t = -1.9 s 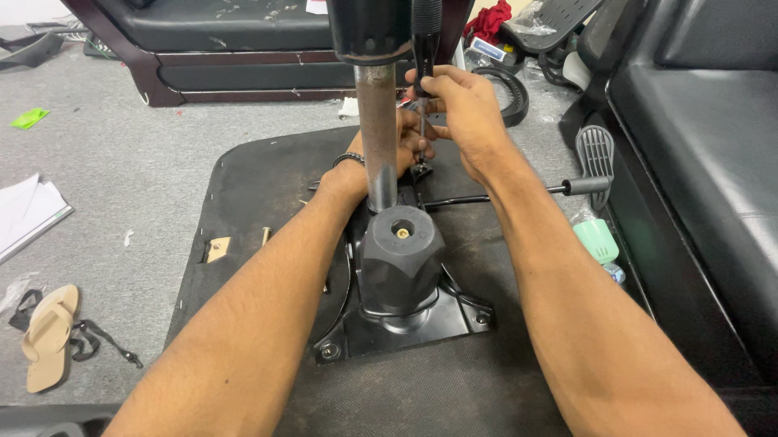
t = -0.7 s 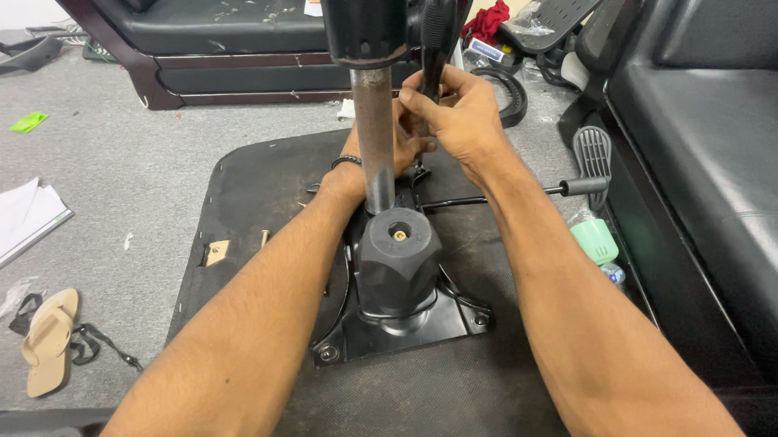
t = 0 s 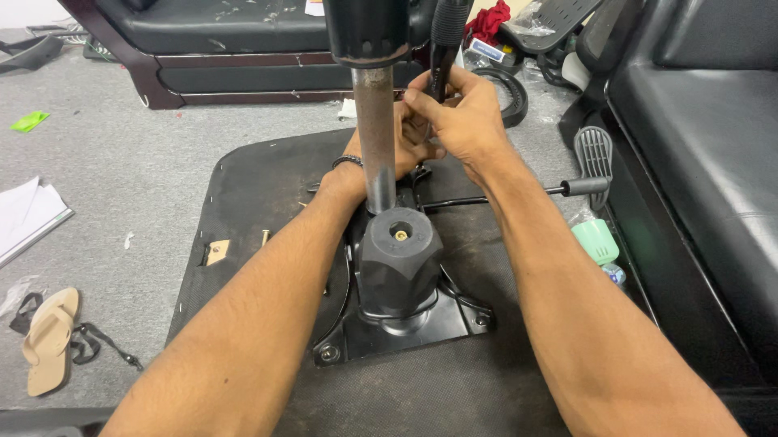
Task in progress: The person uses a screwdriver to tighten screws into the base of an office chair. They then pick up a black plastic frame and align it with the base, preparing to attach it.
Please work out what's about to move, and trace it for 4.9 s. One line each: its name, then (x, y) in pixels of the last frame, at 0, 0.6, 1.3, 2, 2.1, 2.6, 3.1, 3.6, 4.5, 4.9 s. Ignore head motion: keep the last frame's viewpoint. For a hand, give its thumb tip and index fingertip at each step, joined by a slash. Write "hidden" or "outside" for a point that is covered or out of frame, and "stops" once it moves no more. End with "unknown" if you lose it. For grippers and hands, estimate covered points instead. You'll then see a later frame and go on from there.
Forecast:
black-handled screwdriver: (438, 80) (420, 74) (415, 76) (427, 76) (414, 77) (421, 79) (420, 74) (424, 76) (426, 77) (432, 82)
left hand: (436, 146)/(427, 132) (420, 136)/(430, 117) (422, 138)/(425, 121) (425, 140)/(423, 137) (417, 140)/(427, 137) (426, 149)/(415, 140) (416, 141)/(428, 141) (424, 143)/(425, 132) (423, 143)/(430, 138) (416, 147)/(435, 147)
right hand: (408, 98)/(413, 88) (413, 95)/(413, 80) (412, 93)/(412, 79) (415, 94)/(405, 82) (417, 91)/(406, 81) (398, 107)/(419, 85) (413, 91)/(414, 75) (407, 99)/(418, 72) (416, 90)/(426, 72) (412, 100)/(434, 94)

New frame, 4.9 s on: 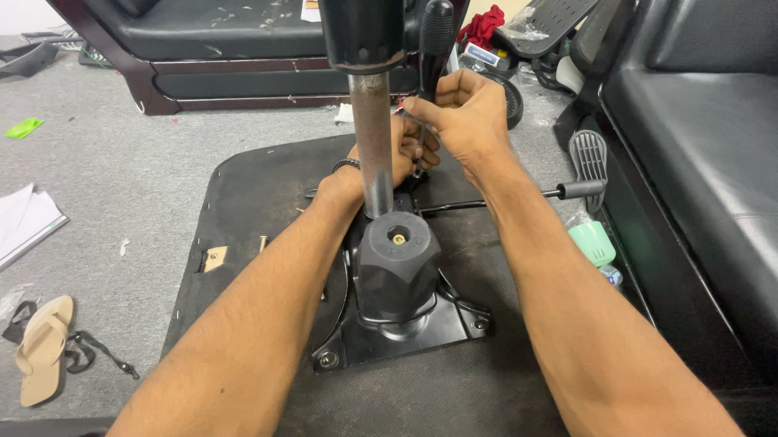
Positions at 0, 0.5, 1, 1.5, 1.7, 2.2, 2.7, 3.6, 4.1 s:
black-handled screwdriver: (428, 85) (422, 79) (418, 81) (416, 84) (411, 84) (428, 85) (418, 84) (420, 84) (425, 80)
left hand: (412, 150)/(432, 150) (422, 142)/(429, 144) (411, 147)/(430, 141) (415, 146)/(424, 152) (421, 144)/(428, 133) (411, 148)/(433, 147) stops
right hand: (408, 103)/(430, 97) (412, 87)/(413, 77) (405, 101)/(414, 84) (403, 104)/(420, 91) (398, 110)/(423, 94) (400, 106)/(436, 98) (412, 94)/(401, 74) (407, 98)/(421, 85) (407, 92)/(435, 80)

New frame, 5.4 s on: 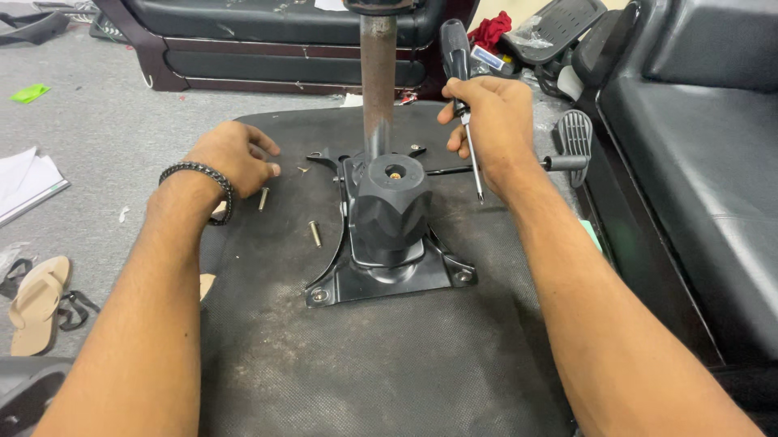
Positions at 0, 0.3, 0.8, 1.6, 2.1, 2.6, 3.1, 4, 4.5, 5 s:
black-handled screwdriver: (463, 107) (462, 111) (487, 144) (525, 169) (516, 173) (522, 160) (553, 148) (532, 160) (498, 151) (514, 160)
brass screw: (263, 198) (268, 195) (284, 187) (480, 276) (482, 279) (484, 282) (484, 276) (488, 284) stops
left hand: (275, 172)/(274, 156) (274, 198)/(247, 182) (283, 166)/(285, 162) (475, 275)/(485, 267) (467, 281)/(479, 275) (478, 288)/(487, 278) (480, 281)/(467, 253) (501, 259)/(487, 248) (480, 250)/(485, 243) (490, 253)/(492, 251)
right hand: (454, 83)/(444, 98) (450, 98)/(446, 114) (474, 138)/(473, 147) (520, 151)/(508, 162) (508, 155)/(497, 165) (518, 151)/(503, 149) (555, 141)/(532, 123) (482, 167)/(540, 159) (502, 176)/(482, 137) (480, 196)/(509, 140)

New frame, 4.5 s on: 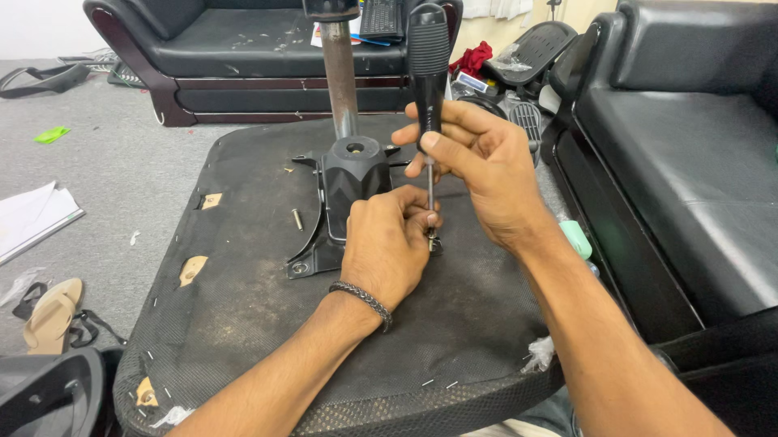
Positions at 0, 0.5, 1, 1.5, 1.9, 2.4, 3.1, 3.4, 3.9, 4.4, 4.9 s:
black-handled screwdriver: (429, 124) (442, 130) (443, 126) (456, 126) (427, 127) (451, 132) (450, 131) (442, 131) (438, 131) (436, 128) (441, 133)
left hand: (428, 212)/(433, 209) (435, 214)/(439, 214) (433, 209)/(444, 209) (431, 217)/(437, 210) (422, 213)/(440, 206) (435, 208)/(444, 204) (443, 217)/(438, 207) (429, 215)/(445, 205) (441, 214)/(441, 201) (435, 212)/(458, 189) (427, 214)/(449, 198)
right hand: (428, 139)/(414, 112) (411, 155)/(432, 111) (425, 148)/(440, 117) (425, 135)/(416, 119) (424, 145)/(418, 128) (419, 154)/(433, 119) (411, 149)/(457, 135) (438, 129)/(407, 113) (414, 156)/(444, 130) (434, 148)/(429, 137) (446, 140)/(421, 114)

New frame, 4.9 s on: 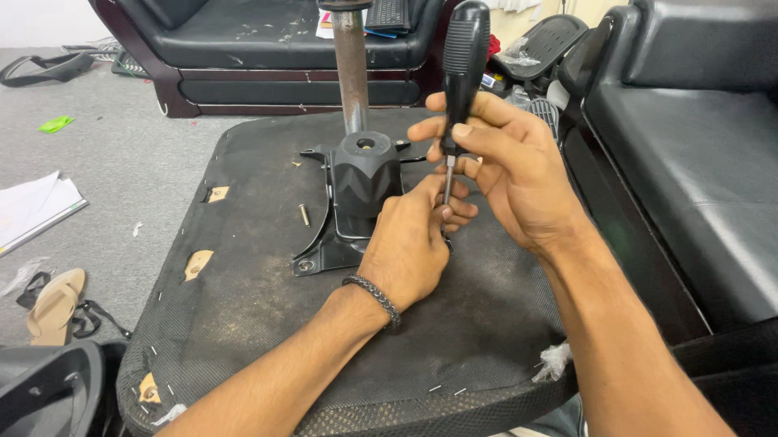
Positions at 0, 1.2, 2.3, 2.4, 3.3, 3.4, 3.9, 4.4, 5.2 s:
black-handled screwdriver: (456, 124) (461, 124) (469, 127) (455, 124) (441, 125) (443, 125) (431, 129) (435, 130) (456, 125)
left hand: (438, 208)/(462, 192) (456, 206)/(460, 186) (443, 215)/(458, 192) (438, 218)/(460, 192) (449, 215)/(460, 186) (450, 216)/(461, 194) (450, 215)/(453, 177) (441, 214)/(454, 196) (446, 196)/(453, 194)
right hand: (463, 131)/(437, 104) (433, 146)/(459, 123) (444, 148)/(431, 123) (457, 138)/(432, 121) (438, 147)/(433, 119) (428, 153)/(433, 123) (439, 145)/(429, 116) (458, 135)/(435, 132) (453, 141)/(433, 131)

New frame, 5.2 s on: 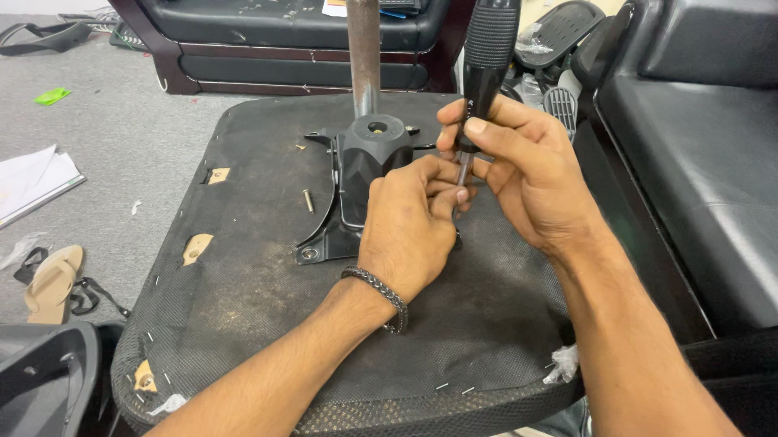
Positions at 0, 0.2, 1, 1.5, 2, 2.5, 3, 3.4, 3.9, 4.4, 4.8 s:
black-handled screwdriver: (475, 112) (480, 110) (470, 107) (457, 102) (458, 103) (465, 101) (457, 101) (466, 100) (458, 101) (462, 107) (466, 106)
left hand: (459, 187)/(465, 185) (459, 194)/(461, 183) (479, 105)/(452, 111) (471, 101)/(453, 92) (472, 105)/(454, 51) (486, 93)/(453, 48) (469, 106)/(446, 87) (472, 112)/(451, 77) (469, 117)/(442, 114) (478, 131)/(445, 117) (461, 120)/(460, 78)
right hand: (473, 128)/(451, 117) (466, 131)/(458, 114) (437, 134)/(460, 114) (468, 127)/(463, 104) (481, 129)/(446, 122) (458, 134)/(446, 110) (463, 127)/(444, 117) (450, 139)/(441, 112) (469, 130)/(445, 133) (449, 153)/(442, 118) (469, 136)/(448, 126)

